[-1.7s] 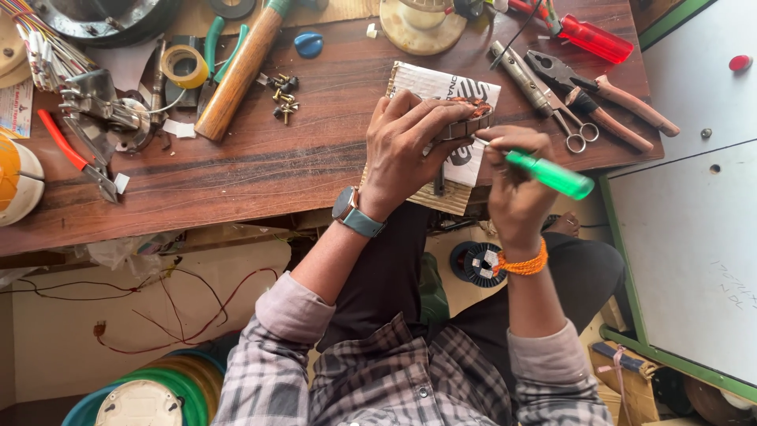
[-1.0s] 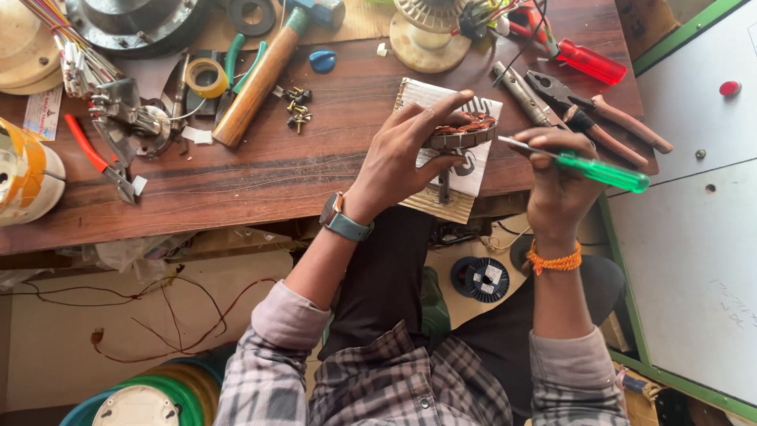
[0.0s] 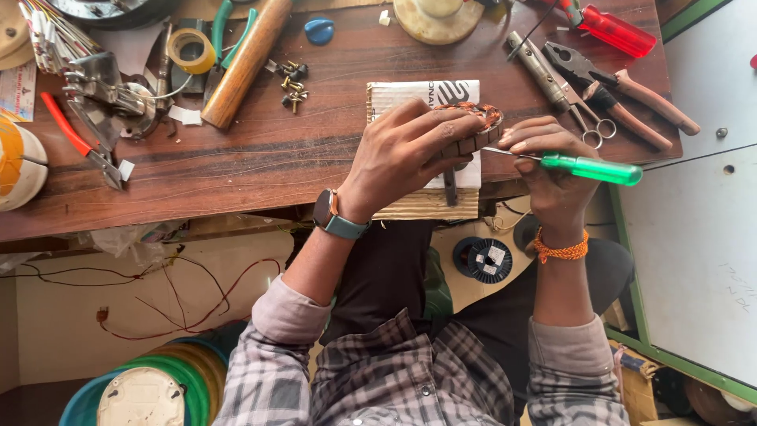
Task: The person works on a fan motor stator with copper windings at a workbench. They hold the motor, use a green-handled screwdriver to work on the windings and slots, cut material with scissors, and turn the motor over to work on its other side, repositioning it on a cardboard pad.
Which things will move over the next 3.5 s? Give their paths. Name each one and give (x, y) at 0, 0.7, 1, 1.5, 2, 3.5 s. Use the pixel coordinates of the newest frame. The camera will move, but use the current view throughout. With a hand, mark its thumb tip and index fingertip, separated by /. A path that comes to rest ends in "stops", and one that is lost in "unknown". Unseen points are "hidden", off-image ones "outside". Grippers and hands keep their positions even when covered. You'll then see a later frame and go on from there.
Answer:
green-handled screwdriver: (564, 163) (542, 195) (545, 183) (523, 201) (555, 158) (562, 127)
left hand: (467, 161)/(481, 117) (473, 156)/(479, 119) (473, 154)/(476, 120) (468, 157)/(472, 125) (469, 157)/(466, 102) (469, 156)/(477, 126)
right hand: (510, 158)/(518, 146) (487, 162)/(498, 160) (485, 160)/(494, 155) (472, 170)/(480, 164) (499, 149)/(505, 139) (492, 130)/(502, 122)

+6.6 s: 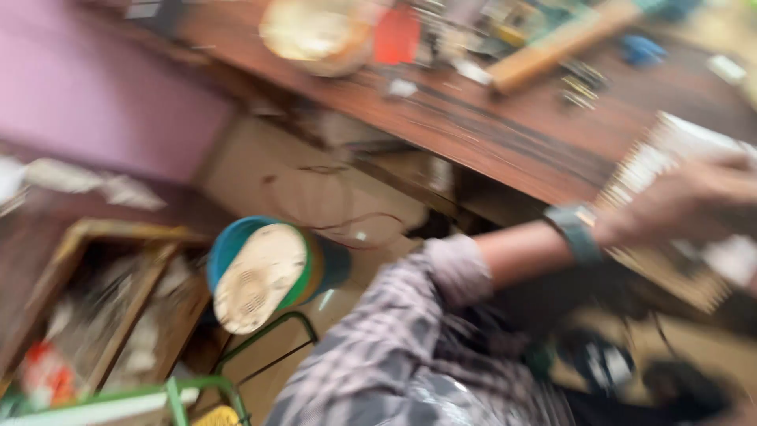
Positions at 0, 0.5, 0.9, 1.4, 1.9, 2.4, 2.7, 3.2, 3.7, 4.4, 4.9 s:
fan motor stator with copper windings: hidden (741, 216) (742, 211) (742, 211) (742, 211) (709, 144) (705, 131) (685, 124) (682, 125) (692, 130) (668, 124)
right hand: (740, 172)/(736, 183) outside outside outside outside (731, 341)/(703, 352) (727, 337)/(699, 346) (704, 323)/(684, 335) (703, 327)/(693, 331) outside outside

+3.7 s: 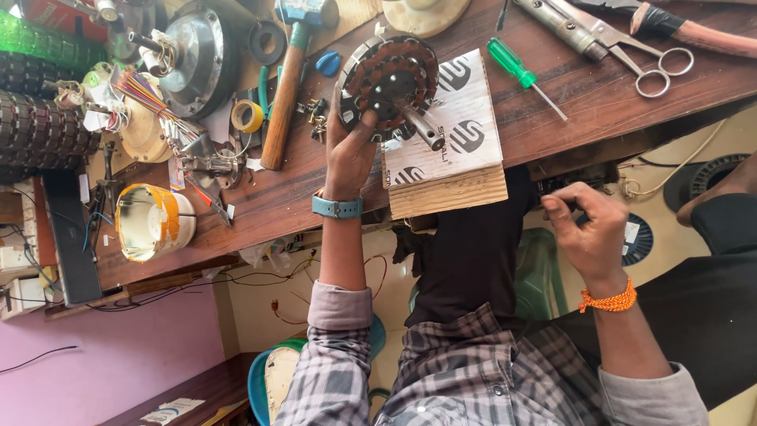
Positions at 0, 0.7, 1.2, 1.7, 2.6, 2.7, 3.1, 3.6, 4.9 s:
green-handled screwdriver: (528, 79) (528, 79) (563, 50) (476, 108) (473, 102) (469, 105) (462, 107) (459, 108) (513, 47)
left hand: (371, 113)/(356, 71) (364, 104)/(368, 72) (353, 90)/(370, 79) (356, 87)/(370, 71) (358, 88)/(374, 73) (359, 88)/(374, 72) (358, 88)/(374, 72) (357, 89)/(370, 71) (367, 98)/(374, 70)
right hand: (542, 197)/(550, 200) (534, 75)/(547, 73) (553, 50)/outside (472, 114)/(490, 100) (475, 114)/(482, 95) (473, 119)/(477, 94) (466, 126)/(469, 94) (458, 119)/(468, 101) (509, 54)/(532, 34)

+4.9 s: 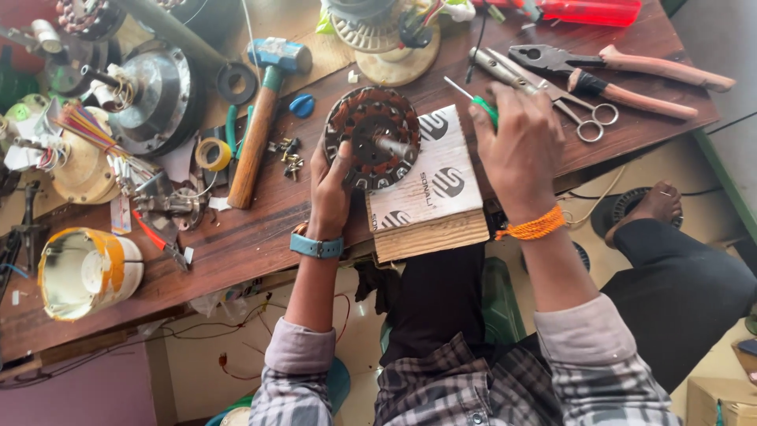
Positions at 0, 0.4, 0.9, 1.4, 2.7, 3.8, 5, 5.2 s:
fan motor stator with copper windings: (373, 138) (391, 143) (388, 145) (390, 145) (395, 151) (395, 166) (393, 160) (384, 160)
green-handled screwdriver: (478, 103) (491, 79) (491, 79) (491, 79) (491, 79) (550, 101) (439, 198) (445, 201)
cardboard pad with white printed top: (423, 186) (423, 186) (423, 186) (423, 186) (420, 220) (415, 230) stops
left hand: (346, 143)/(351, 117) (367, 164)/(360, 127) (371, 162)/(367, 128) (378, 164)/(372, 122) (375, 132)/(359, 74) (320, 150)/(321, 140) (396, 216)/(353, 175) (397, 218)/(338, 158)
right hand: (476, 109)/(493, 93) (413, 135)/(426, 102) (426, 134)/(428, 107) (427, 137)/(431, 109) (515, 108)/(516, 104) (553, 130)/(575, 98) (452, 204)/(452, 194) (456, 205)/(459, 206)

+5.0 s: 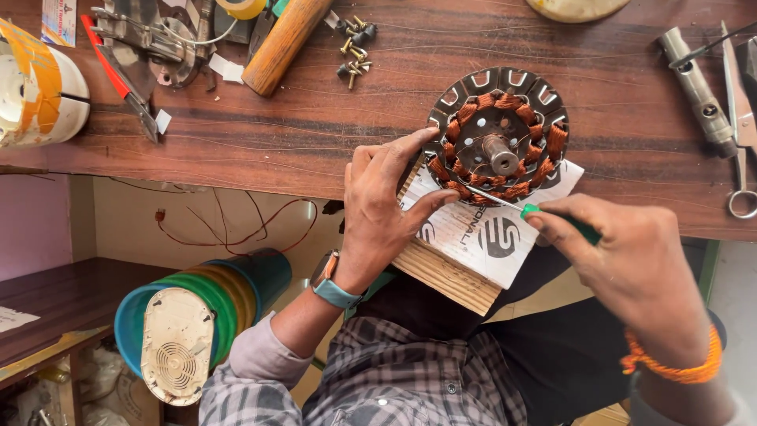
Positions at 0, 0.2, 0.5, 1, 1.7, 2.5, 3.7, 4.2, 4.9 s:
fan motor stator with copper windings: (498, 137) (492, 136) (489, 133) (490, 132) (486, 144) (480, 149) (485, 157) (481, 156) (483, 151)
green-handled screwdriver: (532, 213) (524, 209) (505, 213) (495, 223) (580, 259) (596, 335) (608, 353) (602, 343) (589, 319)
left hand: (458, 201)/(431, 127) (458, 203)/(432, 103) (453, 206)/(433, 83) (454, 207)/(431, 80) (428, 211)/(446, 177) (420, 205)/(441, 195) (420, 197)/(442, 187) (429, 209)/(437, 187) (401, 203)/(439, 203)
right hand: (537, 220)/(536, 204) (529, 214)/(525, 211) (515, 210)/(498, 220) (495, 243)/(496, 220) (564, 258)/(578, 233) (587, 331)/(575, 317) (598, 345)/(586, 330) (592, 336)/(579, 325) (581, 313)/(568, 304)

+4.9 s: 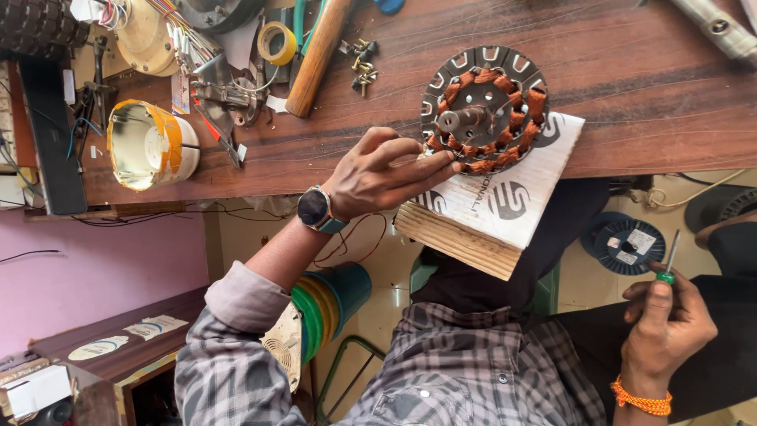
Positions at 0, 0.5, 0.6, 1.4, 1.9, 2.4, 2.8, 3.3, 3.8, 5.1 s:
fan motor stator with copper windings: (485, 110) (486, 111) (486, 112) (482, 116) (490, 77) (483, 136) (499, 158) (488, 97) (494, 122) (485, 133)
green-handled screwdriver: (665, 278) (642, 266) (642, 259) (607, 40) (607, 40) (607, 40) (607, 40) (607, 40) (607, 40) (604, 131)
left hand: (426, 176)/(457, 168) (432, 186)/(458, 167) (435, 183)/(454, 162) (486, 125)/(493, 96) (490, 137)/(491, 110) (476, 235)/(484, 195) (496, 189)/(487, 134) (467, 84)/outside (447, 68)/(455, 19) (472, 81)/(501, 65)
right hand: (656, 273)/(646, 269) (637, 264)/(629, 253) (639, 255)/(633, 241) (617, 120)/(625, 97) (533, 95)/(561, 24) (519, 140)/(508, 102) (513, 167)/(532, 115) (530, 98)/(554, 53) (539, 82)/(553, 68) (575, 125)/(590, 97)

